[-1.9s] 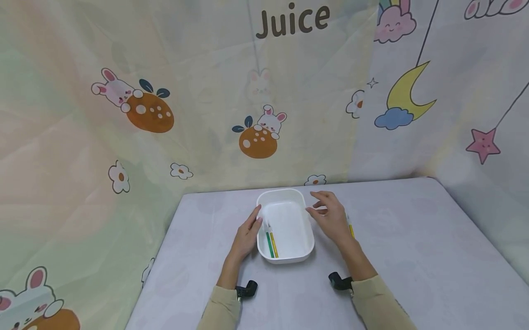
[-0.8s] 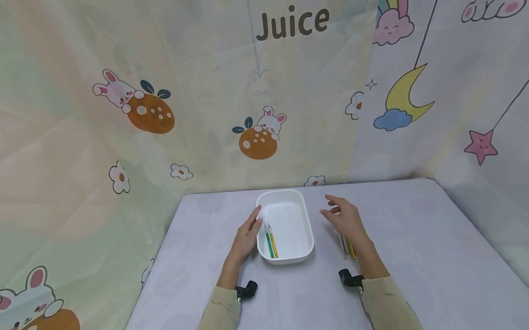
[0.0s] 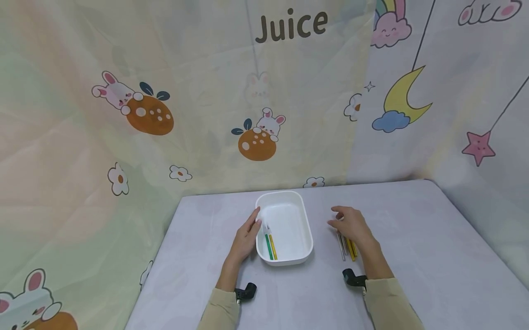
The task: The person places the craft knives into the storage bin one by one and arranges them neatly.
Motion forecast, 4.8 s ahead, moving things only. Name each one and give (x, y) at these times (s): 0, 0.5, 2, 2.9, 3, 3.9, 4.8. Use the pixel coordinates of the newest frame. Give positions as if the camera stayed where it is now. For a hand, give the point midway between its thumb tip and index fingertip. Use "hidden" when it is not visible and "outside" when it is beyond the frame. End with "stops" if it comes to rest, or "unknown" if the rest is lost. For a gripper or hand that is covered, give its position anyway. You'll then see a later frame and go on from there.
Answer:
silver craft knife: (340, 242) (340, 242) (335, 242) (334, 242) (334, 242) (331, 239) (331, 235)
right hand: (332, 217) (335, 219) (331, 227) (328, 231) (328, 231) (327, 228) (327, 220)

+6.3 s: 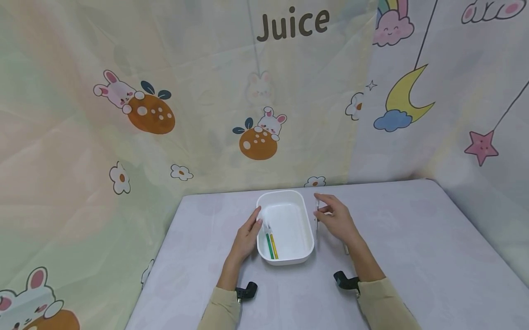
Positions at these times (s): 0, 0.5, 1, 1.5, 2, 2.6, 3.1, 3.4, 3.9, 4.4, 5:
silver craft knife: (317, 221) (311, 220) (304, 221) (298, 223) (291, 224) (287, 225) (281, 226) (280, 226) (279, 230) (279, 236) (280, 239)
right hand: (317, 204) (311, 205) (303, 207) (297, 209) (290, 212) (286, 213) (280, 213) (278, 214) (276, 221) (275, 227) (276, 232)

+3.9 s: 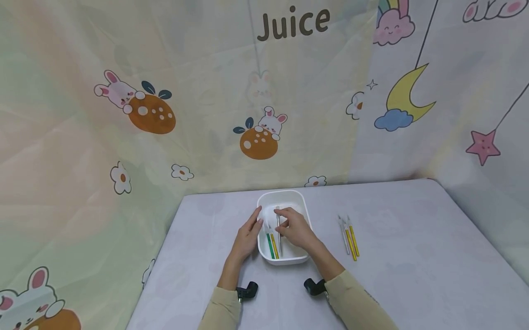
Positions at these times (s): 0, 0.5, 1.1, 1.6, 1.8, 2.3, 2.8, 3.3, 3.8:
silver craft knife: (279, 230) (280, 236) (281, 239) (280, 240) stops
right hand: (277, 221) (276, 227) (276, 231) (275, 233) (274, 234) (273, 236) (274, 237) (273, 236) (273, 229)

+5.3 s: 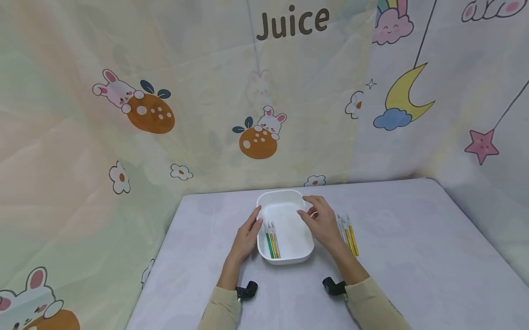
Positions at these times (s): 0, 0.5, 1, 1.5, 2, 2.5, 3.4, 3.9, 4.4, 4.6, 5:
right hand: (302, 206) (311, 205) (320, 204) (326, 204) (330, 205) (334, 209) (334, 214) (334, 217) (333, 219) (332, 221) (329, 225)

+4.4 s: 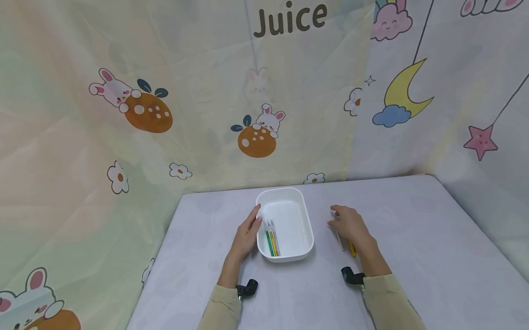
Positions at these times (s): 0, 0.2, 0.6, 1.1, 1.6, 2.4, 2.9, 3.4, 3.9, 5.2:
silver craft knife: (338, 234) (337, 233) (336, 234) (334, 234) (334, 233) (332, 229) (331, 227) (330, 224) (329, 222) (319, 214)
right hand: (333, 217) (331, 219) (329, 222) (330, 222) (330, 223) (329, 215) (330, 212) (330, 210) (329, 206) (319, 199)

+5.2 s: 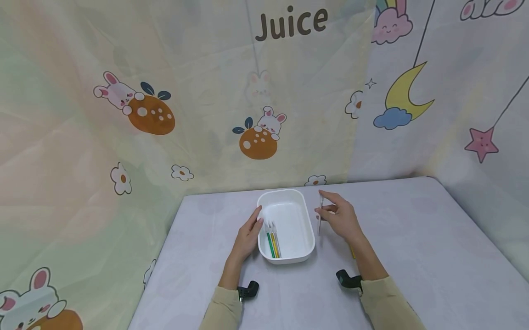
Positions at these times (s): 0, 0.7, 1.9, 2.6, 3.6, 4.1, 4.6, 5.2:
silver craft knife: (320, 216) (312, 216) (302, 218) (291, 224) (282, 227) (281, 228) (281, 231) (280, 234)
right hand: (320, 201) (311, 202) (301, 205) (289, 212) (280, 216) (278, 216) (277, 220) (277, 225)

